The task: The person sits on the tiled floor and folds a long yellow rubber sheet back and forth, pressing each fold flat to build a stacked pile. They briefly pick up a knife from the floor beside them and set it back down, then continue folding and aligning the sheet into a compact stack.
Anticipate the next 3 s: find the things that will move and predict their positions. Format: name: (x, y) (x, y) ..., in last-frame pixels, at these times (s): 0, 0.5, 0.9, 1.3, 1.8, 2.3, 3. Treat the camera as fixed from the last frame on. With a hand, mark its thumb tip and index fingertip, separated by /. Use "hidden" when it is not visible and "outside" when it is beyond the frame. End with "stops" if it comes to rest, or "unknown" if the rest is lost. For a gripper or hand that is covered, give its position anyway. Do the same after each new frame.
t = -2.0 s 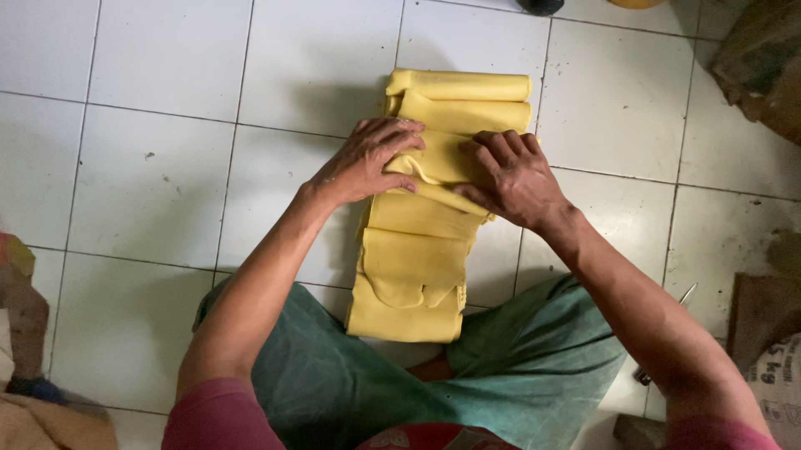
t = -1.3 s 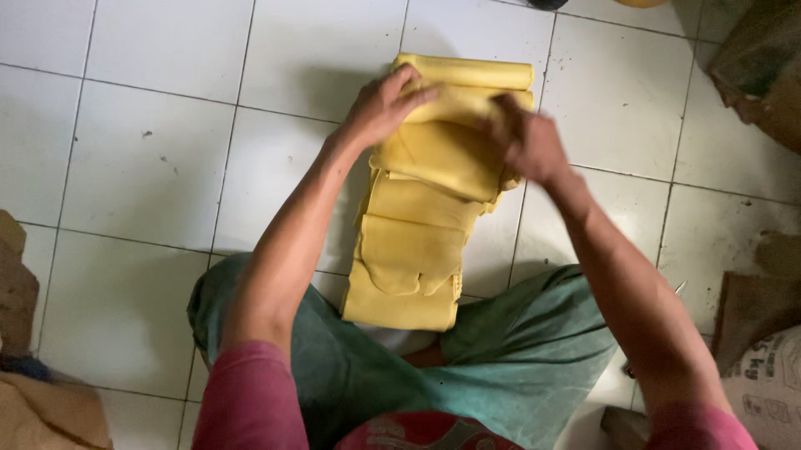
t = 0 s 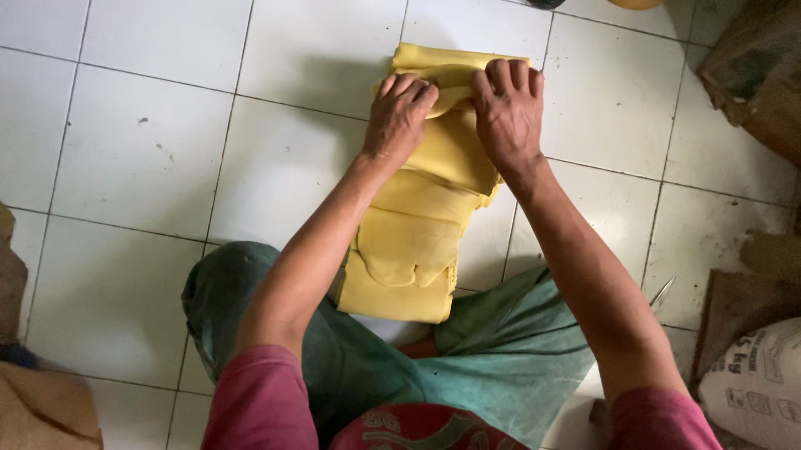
long yellow folded sheet: (428, 181) (428, 180) (414, 218) (433, 203) (432, 205) (433, 190) (426, 194)
right hand: (471, 100)/(479, 82) (482, 117)/(479, 105) (497, 213)/(481, 204) (441, 288)/(429, 271) (442, 286)/(422, 264) (433, 274)/(424, 261) (432, 239)/(440, 225)

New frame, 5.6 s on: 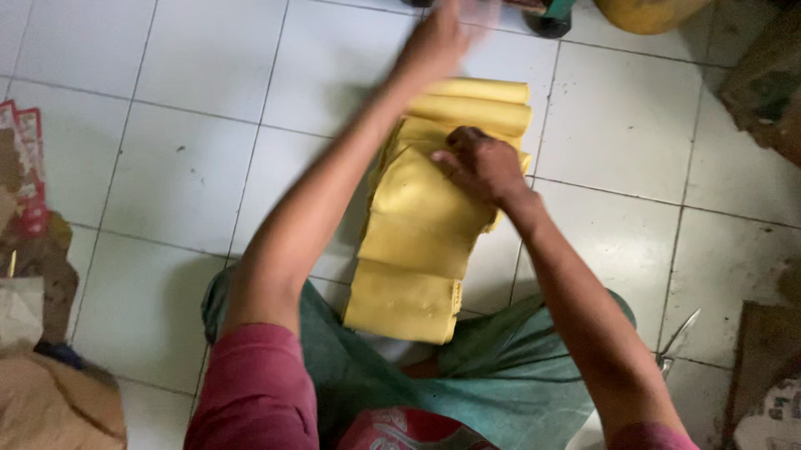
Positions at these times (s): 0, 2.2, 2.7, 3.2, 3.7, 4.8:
long yellow folded sheet: (433, 206) (459, 96) (478, 92) (483, 110) (484, 121) (475, 145)
left hand: (488, 36)/(479, 4) outside (405, 241)/(391, 216) (417, 302)/(427, 285) (426, 308)/(434, 293) (419, 281)/(416, 268)

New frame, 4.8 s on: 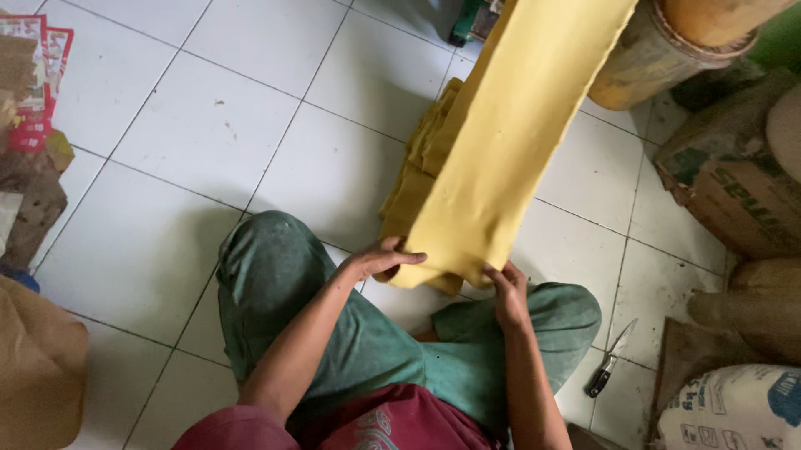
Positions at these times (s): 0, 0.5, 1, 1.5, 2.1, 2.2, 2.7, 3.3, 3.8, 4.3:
long yellow folded sheet: (488, 156) (489, 159) (489, 153) (495, 140) (494, 133) (499, 135) (498, 134) (497, 131) (495, 136) (485, 150)
left hand: (426, 260)/(418, 254) (415, 264)/(418, 255) (410, 266)/(411, 259) (418, 252)/(406, 244) (434, 264)/(421, 255) (435, 263)/(417, 250) (431, 257)/(413, 226) (423, 243)/(403, 214) (426, 241)/(408, 248) (388, 192)/(378, 179)
right hand: (484, 265)/(480, 260) (464, 260)/(464, 258) (460, 260)/(464, 251) (472, 252)/(475, 246) (473, 253)/(470, 251) (475, 252)/(468, 252) (470, 256)/(466, 252) (472, 253)/(470, 253) (469, 254)/(467, 261) (507, 231)/(507, 232)

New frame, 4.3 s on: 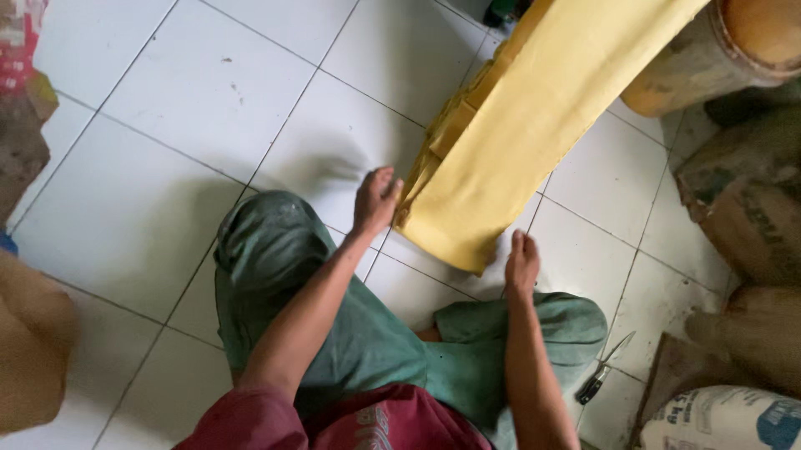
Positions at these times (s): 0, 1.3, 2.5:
long yellow folded sheet: (507, 144) (492, 180) (443, 204)
left hand: (402, 178)/(392, 163) (466, 106)/(470, 115) (382, 199)/(389, 217)
right hand: (518, 231)/(517, 231) (512, 163)/(517, 150) (494, 239)/(475, 244)

